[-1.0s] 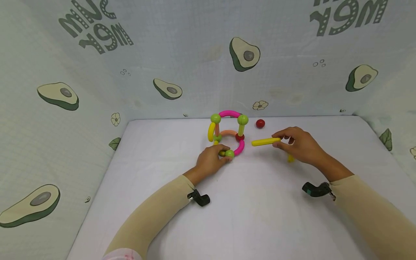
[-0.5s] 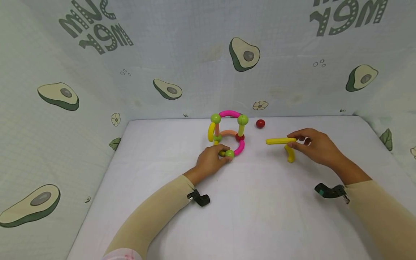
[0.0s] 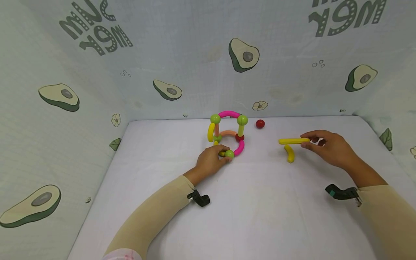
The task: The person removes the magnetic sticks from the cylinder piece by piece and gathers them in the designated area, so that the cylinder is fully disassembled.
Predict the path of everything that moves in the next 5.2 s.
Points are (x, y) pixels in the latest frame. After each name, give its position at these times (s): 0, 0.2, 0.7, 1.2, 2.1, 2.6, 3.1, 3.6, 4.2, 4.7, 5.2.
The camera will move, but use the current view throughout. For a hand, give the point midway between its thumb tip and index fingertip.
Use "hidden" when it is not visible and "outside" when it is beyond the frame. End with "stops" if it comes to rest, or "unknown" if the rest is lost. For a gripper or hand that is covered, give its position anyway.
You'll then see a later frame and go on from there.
straight yellow magnetic stick: (294, 141) (298, 141) (309, 142) (314, 146) (313, 150) stops
curved yellow magnetic stick: (210, 131) (210, 131) (210, 131) (210, 131) (210, 131) (210, 131) (210, 131) (210, 131) (210, 132) (214, 135) (219, 139)
left hand: (239, 155) (239, 155) (239, 155) (239, 155) (239, 155) (240, 161) (218, 168) (217, 141) (220, 142) (221, 143) (222, 146)
right hand: (311, 143) (316, 143) (325, 144) (332, 147) (332, 149) (313, 141) (282, 146) (258, 150) (248, 149) stops

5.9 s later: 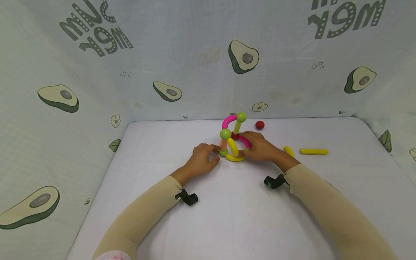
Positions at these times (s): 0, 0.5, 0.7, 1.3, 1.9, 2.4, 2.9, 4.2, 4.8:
curved yellow magnetic stick: (233, 146) (241, 145) (241, 146) (241, 145) (238, 144) (237, 149) (237, 149) (265, 147) (276, 149)
left hand: (227, 154) (230, 157) (229, 156) (235, 138) (240, 139) stops
right hand: (246, 145) (243, 143) (247, 143) (256, 139) (247, 145) (244, 150) (242, 152) (269, 150) (280, 151)

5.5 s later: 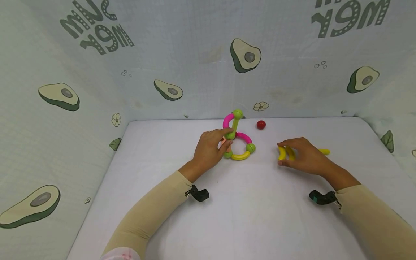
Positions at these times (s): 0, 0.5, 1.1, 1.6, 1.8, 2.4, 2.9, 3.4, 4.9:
left hand: (240, 137) (240, 137) (240, 137) (233, 138) (233, 144) (237, 148) (237, 148) (237, 147) (229, 129)
right hand: (287, 156) (289, 157) (288, 158) (270, 155) (265, 155) (261, 153) (259, 150) (258, 145) unknown

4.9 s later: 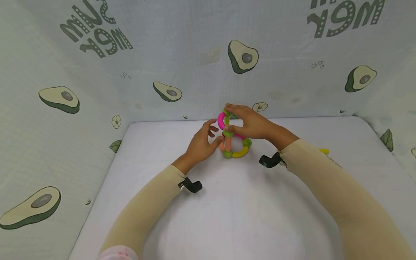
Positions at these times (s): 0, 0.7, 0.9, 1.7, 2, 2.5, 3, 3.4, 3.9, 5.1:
curved pink magnetic stick: (220, 121) (221, 119) (222, 119) (220, 121) (219, 121) (214, 123) (204, 134) (196, 143) (188, 147) (175, 153)
left hand: (228, 129) (232, 126) (232, 126) (231, 127) (231, 128) (225, 129) (215, 135) (206, 143) (198, 148) (184, 155)

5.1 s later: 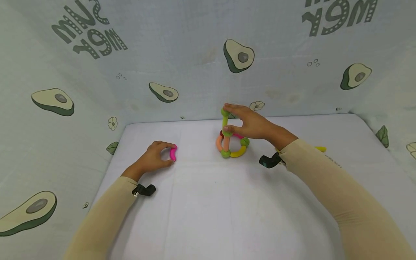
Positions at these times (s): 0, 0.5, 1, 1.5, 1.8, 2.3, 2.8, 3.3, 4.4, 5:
green magnetic ball: (227, 131) (227, 131) (227, 131) (227, 131) (227, 131) (227, 132) (227, 131) (231, 128) (257, 122) (266, 120)
left hand: (181, 155) (184, 151) (207, 147) (227, 145) (234, 144) (237, 146) stops
right hand: (231, 119) (232, 118) (237, 117) (235, 129) (234, 132) (235, 133) (234, 133) (238, 129) (265, 121) (274, 120)

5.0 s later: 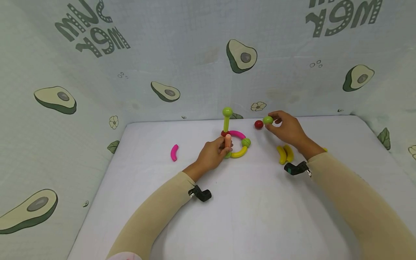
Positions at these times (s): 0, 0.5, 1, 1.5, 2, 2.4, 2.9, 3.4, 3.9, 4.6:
left hand: (239, 147) (239, 147) (239, 147) (238, 147) (238, 147) (236, 136) (228, 123) (233, 119) stops
right hand: (276, 121) (279, 121) (279, 124) (279, 125) (279, 122) (270, 115) (256, 111) (241, 108) (236, 111) (235, 114)

